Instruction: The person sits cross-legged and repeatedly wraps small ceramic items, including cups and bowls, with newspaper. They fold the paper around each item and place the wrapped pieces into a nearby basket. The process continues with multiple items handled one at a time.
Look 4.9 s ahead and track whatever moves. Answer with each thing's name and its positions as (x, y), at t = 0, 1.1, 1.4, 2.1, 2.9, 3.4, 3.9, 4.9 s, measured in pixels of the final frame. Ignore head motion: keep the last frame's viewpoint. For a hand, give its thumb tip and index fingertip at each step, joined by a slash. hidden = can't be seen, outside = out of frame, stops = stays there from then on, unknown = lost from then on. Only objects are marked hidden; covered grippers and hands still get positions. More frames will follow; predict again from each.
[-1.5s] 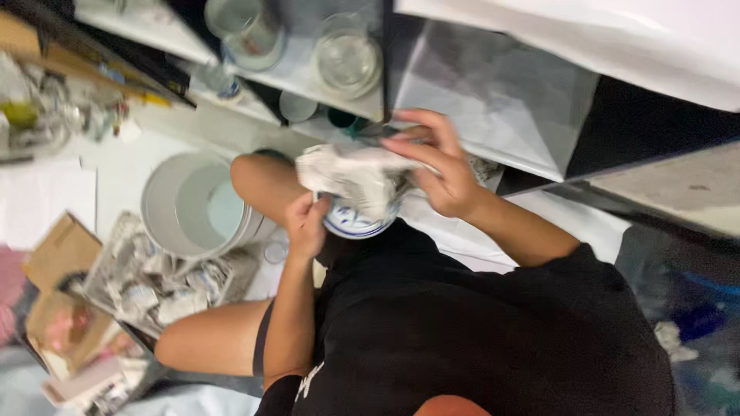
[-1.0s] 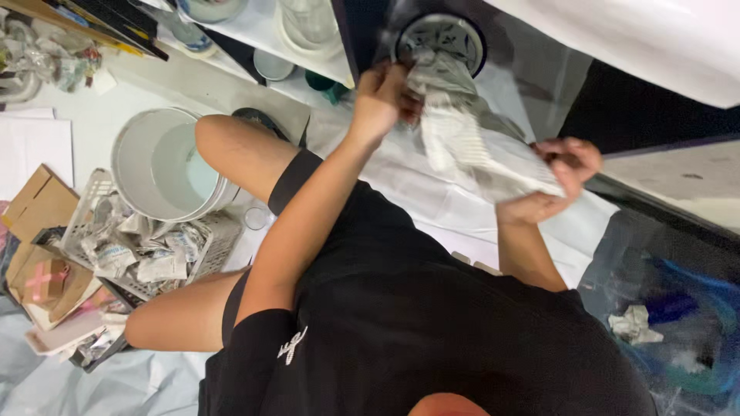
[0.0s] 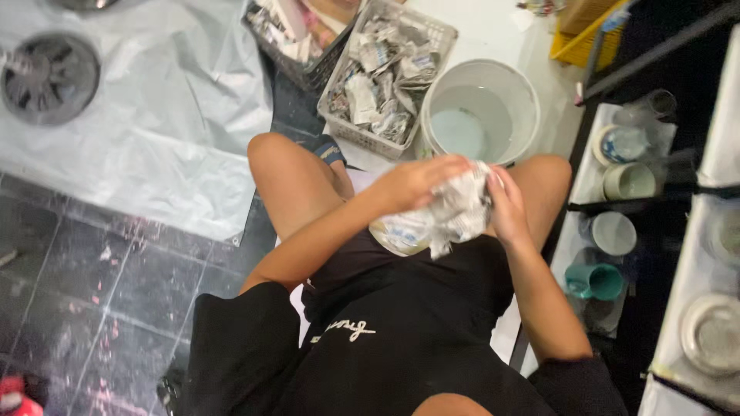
crumpled newspaper sheet: (453, 206) (415, 155) (412, 155) (411, 150) (411, 117) (402, 128) (399, 110) (408, 141)
left hand: (438, 195)/(468, 167) (387, 128)/(378, 137) (390, 128)/(383, 142) (390, 130)/(393, 134) (384, 124)/(390, 119) (366, 112)/(363, 111) (371, 125)/(371, 123) (376, 126)/(375, 118)
right hand: (493, 176)/(482, 167) (465, 113)/(462, 112) (435, 125)/(462, 99) (441, 130)/(451, 114) (427, 147)/(435, 129) (432, 149)/(431, 151) (449, 124)/(444, 134) (448, 132)/(451, 120)

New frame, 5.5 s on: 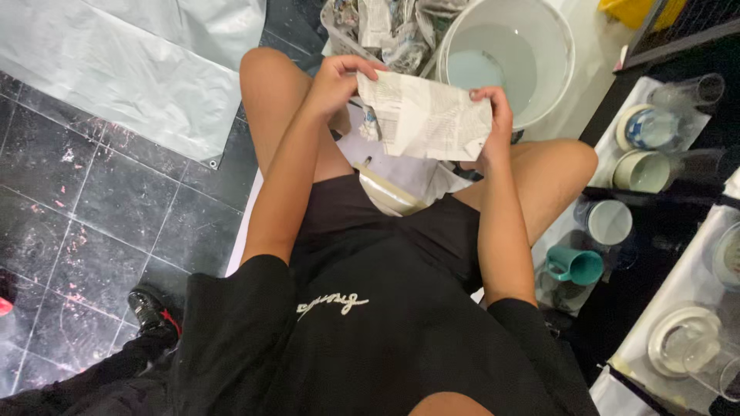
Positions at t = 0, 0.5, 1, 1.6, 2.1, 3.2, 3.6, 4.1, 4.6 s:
crumpled newspaper sheet: (424, 117) (413, 94) (418, 115) (424, 108) (423, 131) (439, 94) (437, 87) (441, 103) (415, 115)
left hand: (367, 81)/(375, 78) (342, 39)/(375, 46) (375, 76)/(379, 70) (409, 121)/(414, 88) (414, 120)/(420, 108) (416, 99)/(414, 99) (418, 101)/(416, 93) (411, 117)/(413, 110) (398, 103)/(404, 101)
right hand: (473, 105)/(474, 102) (479, 100)/(472, 99) (476, 112)/(492, 94) (465, 121)/(462, 113) (453, 122)/(447, 110) (461, 124)/(499, 84) (453, 110)/(454, 95) (449, 113)/(455, 99) (434, 143)/(424, 112)

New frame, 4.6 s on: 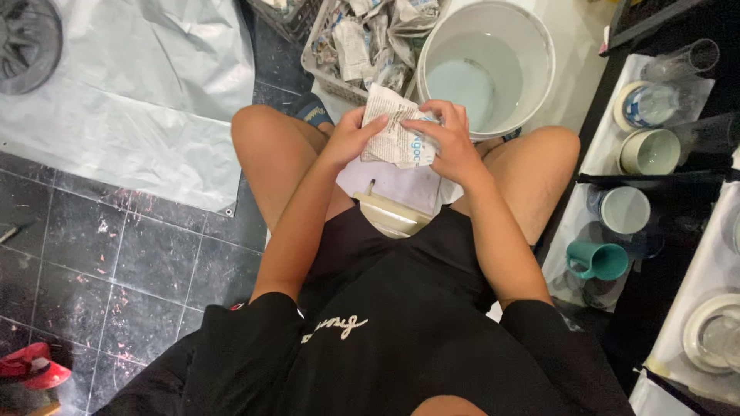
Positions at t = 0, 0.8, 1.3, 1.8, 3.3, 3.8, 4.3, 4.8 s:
left hand: (382, 121)/(389, 117) (385, 124)/(378, 103) (400, 149)/(399, 127) (400, 138)/(395, 121) (395, 128)/(398, 107) (382, 130)/(399, 121) (398, 126)/(399, 115) (400, 132)/(400, 126)
right hand: (422, 154)/(405, 126) (411, 137)/(412, 134) (398, 144)/(402, 130) (421, 121)/(427, 115) (420, 129)/(419, 119) (413, 130)/(413, 110) (419, 127)/(417, 117) (417, 121)/(417, 115)

